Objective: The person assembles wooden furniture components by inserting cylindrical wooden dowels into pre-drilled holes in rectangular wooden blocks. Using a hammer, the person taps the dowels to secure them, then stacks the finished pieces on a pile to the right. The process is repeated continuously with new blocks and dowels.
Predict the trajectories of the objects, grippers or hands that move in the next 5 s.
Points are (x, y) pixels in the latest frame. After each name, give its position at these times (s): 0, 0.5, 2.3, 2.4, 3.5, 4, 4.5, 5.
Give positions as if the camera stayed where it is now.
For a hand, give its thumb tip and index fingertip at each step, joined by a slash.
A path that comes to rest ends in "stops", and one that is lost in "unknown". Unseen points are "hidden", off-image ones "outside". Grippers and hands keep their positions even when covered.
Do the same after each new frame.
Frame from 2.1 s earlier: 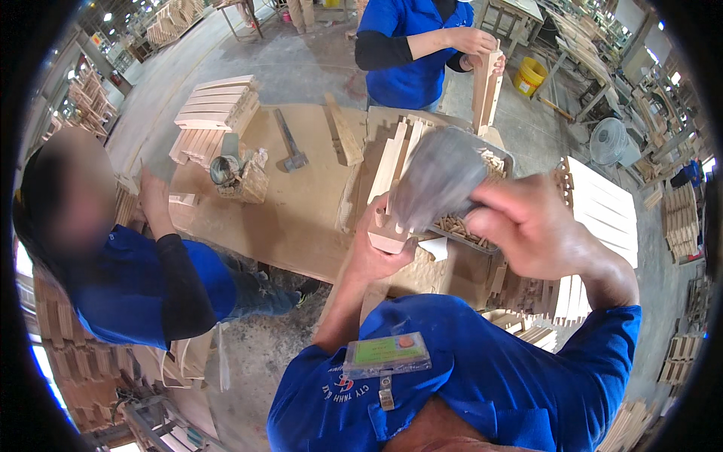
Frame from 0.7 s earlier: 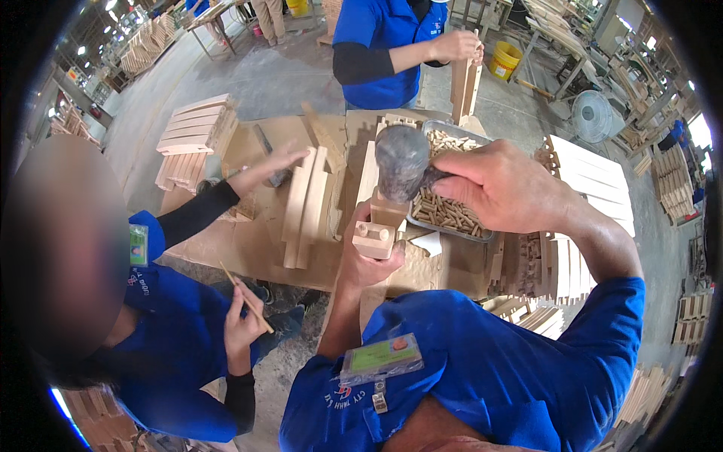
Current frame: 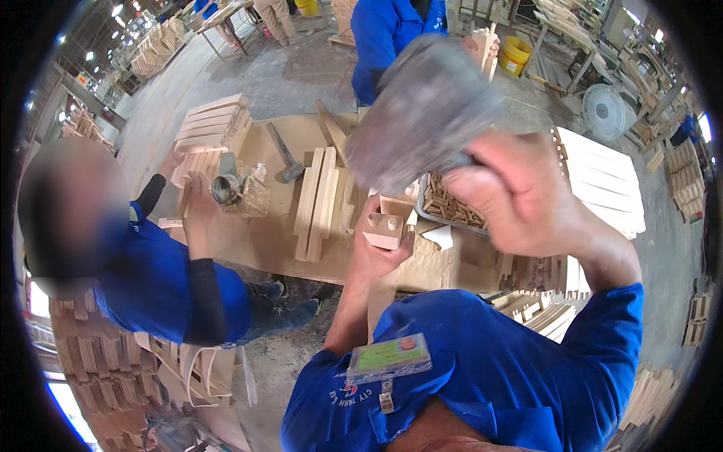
dark rubber mallet: (427, 119) (463, 218) (469, 260) (469, 260) (450, 258) (450, 256) (450, 260) (512, 172)
pair of doweled wooden rails: (387, 223) (365, 215) (341, 338) (338, 341) (375, 245) (374, 239) (374, 232) (396, 238)
left hand: (410, 237)/(394, 197) (399, 244)/(385, 218) (331, 303)/(349, 304) (334, 300)/(356, 310) (400, 260)/(377, 211) (407, 256)/(369, 209) (396, 257)/(377, 225) (411, 269)/(394, 221)
right hand: (442, 194)/(448, 174) (455, 248)/(461, 245) (370, 325)/(349, 297) (368, 325)/(351, 295) (453, 275)/(459, 250) (454, 265)/(458, 249) (451, 265)/(457, 261) (506, 213)/(503, 224)

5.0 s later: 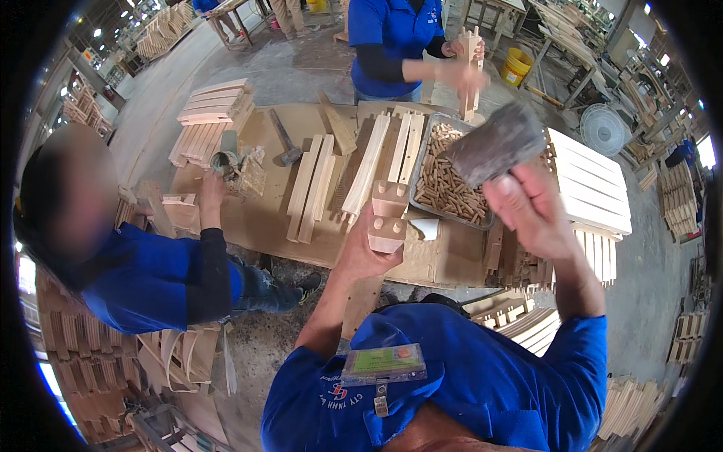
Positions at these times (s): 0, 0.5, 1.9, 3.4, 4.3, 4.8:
dark rubber mallet: (498, 147) (476, 54) (438, 228) hidden (427, 236) (427, 236)
pair of doweled wooden rails: (387, 218) (389, 217) (351, 226) (605, 241) (603, 245) (598, 235)
left hand: (400, 249)/(386, 202) (400, 246)/(387, 204) (380, 248)/(374, 234) (518, 171)/(509, 166) (552, 253)/(542, 221) (544, 234)/(532, 230)
right hand: (493, 181)/(490, 196) (463, 110)/(481, 130) (434, 246)/(440, 240) (602, 233)/(589, 234) (596, 244)/(587, 249) (589, 247)/(593, 252)

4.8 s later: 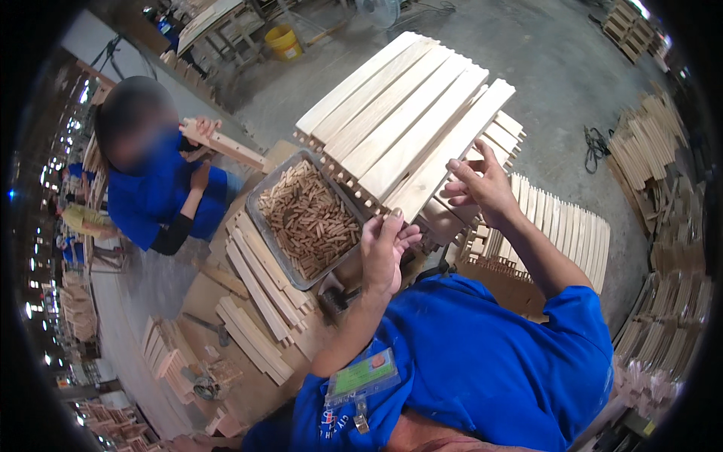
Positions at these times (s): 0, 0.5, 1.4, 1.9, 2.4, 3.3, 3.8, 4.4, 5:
pair of doweled wooden rails: hidden (269, 281) (286, 288) (308, 317) (309, 318) (260, 352) (229, 374) (237, 380) (268, 406)
left hand: (398, 216)/(393, 211) (303, 283)/(292, 283) (277, 270)/(263, 277) (308, 320)/(297, 322) (311, 327)/(299, 326) (273, 374)/(265, 361) (263, 387)/(250, 386) (255, 373)/(237, 394) (285, 394)/(252, 389)
right hand: (457, 162)/(474, 144) (478, 182)/(477, 158) (382, 303)/(376, 292) (323, 320)/(329, 310) (324, 327)/(323, 316) (311, 359)/(284, 338) (302, 375)/(273, 359) (303, 371)/(277, 355) (378, 303)/(365, 292)

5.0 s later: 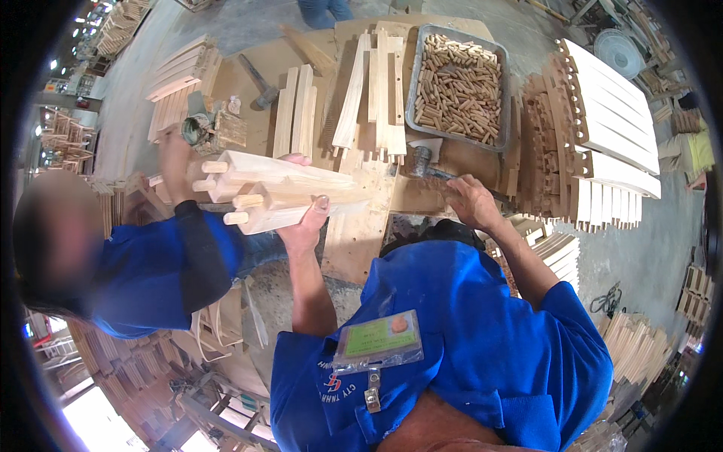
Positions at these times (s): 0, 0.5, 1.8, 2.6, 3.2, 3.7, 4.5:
dark rubber mallet: (427, 167) (428, 166) (333, 76) (433, 107) (362, 108) (367, 65) (429, 116)
pair of doweled wooden rails: (282, 192) (317, 182) (367, 145) (367, 149) (360, 148) (356, 148) (337, 131)
left hand: (327, 195)/(285, 159) (369, 194)/(327, 155) (399, 185)/(358, 131) (398, 185)/(352, 129) (395, 183)/(349, 127) (392, 185)/(351, 133) (376, 170)/(346, 142)
right hand: (449, 202)/(449, 183) (441, 185)/(443, 174) (412, 109)/(378, 63) (488, 156)/(465, 89) (445, 144)/(416, 105) (437, 100)/(414, 63) (456, 154)/(453, 133)

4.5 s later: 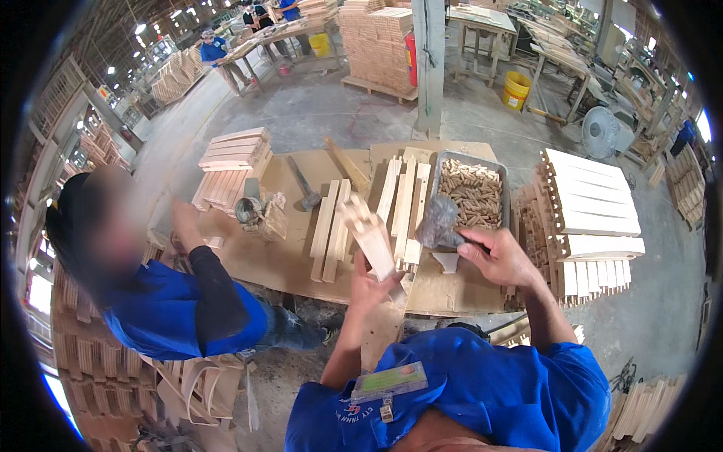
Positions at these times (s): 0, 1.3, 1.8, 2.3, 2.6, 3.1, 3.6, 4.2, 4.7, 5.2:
dark rubber mallet: (442, 225) (379, 267) (397, 244) (467, 121) (390, 196) (390, 192) (365, 179) (425, 101) (360, 171) (364, 215)
pair of doweled wooden rails: (371, 237) (352, 302) (367, 257) (374, 247) (373, 248) (375, 247) (375, 245) (375, 244) (376, 245) (370, 248)
left hand: (399, 271)/(377, 247) (345, 296)/(375, 302) (399, 279)/(367, 251) (400, 262)/(371, 237) (400, 263)/(371, 235) stops
right hand: (460, 251)/(459, 237) (383, 319)/(383, 287) (391, 298)/(390, 263) (472, 183)/(461, 146) (421, 212)/(410, 180) (422, 208)/(418, 189) (404, 196)/(397, 174) (431, 196)/(422, 175) (401, 216)/(389, 193) (400, 222)/(390, 198)

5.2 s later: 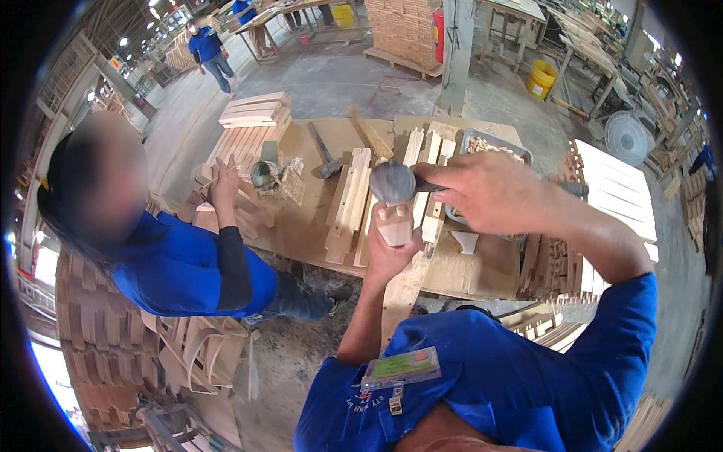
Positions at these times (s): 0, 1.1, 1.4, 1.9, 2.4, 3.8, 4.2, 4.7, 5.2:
dark rubber mallet: (400, 183) (472, 253) (470, 246) hidden hidden hidden hidden hidden hidden
pair of doweled wooden rails: (394, 220) (350, 224) (391, 191) (631, 255) (619, 276) stops
pair of doweled wooden rails: (434, 175) (434, 175) (434, 175) (434, 175) (434, 175) (434, 204) (435, 185) (409, 161) (391, 161)
left hand: (420, 236)/(397, 201) (371, 233)/(356, 224) (399, 198)/(382, 185) (636, 248)/(617, 245) (551, 230)/(545, 214) (426, 222)/(410, 220) (419, 213)/(418, 205) (398, 176)/(388, 170) (385, 178)/(384, 165)
right hand: (438, 194)/(428, 168) (465, 265)/(469, 264) (462, 257)/(472, 244) (601, 267)/(632, 257) (618, 271)/(612, 279) (434, 241)/(431, 236) (450, 255)/(449, 226) (441, 221)/(444, 174) (436, 222)/(442, 184)

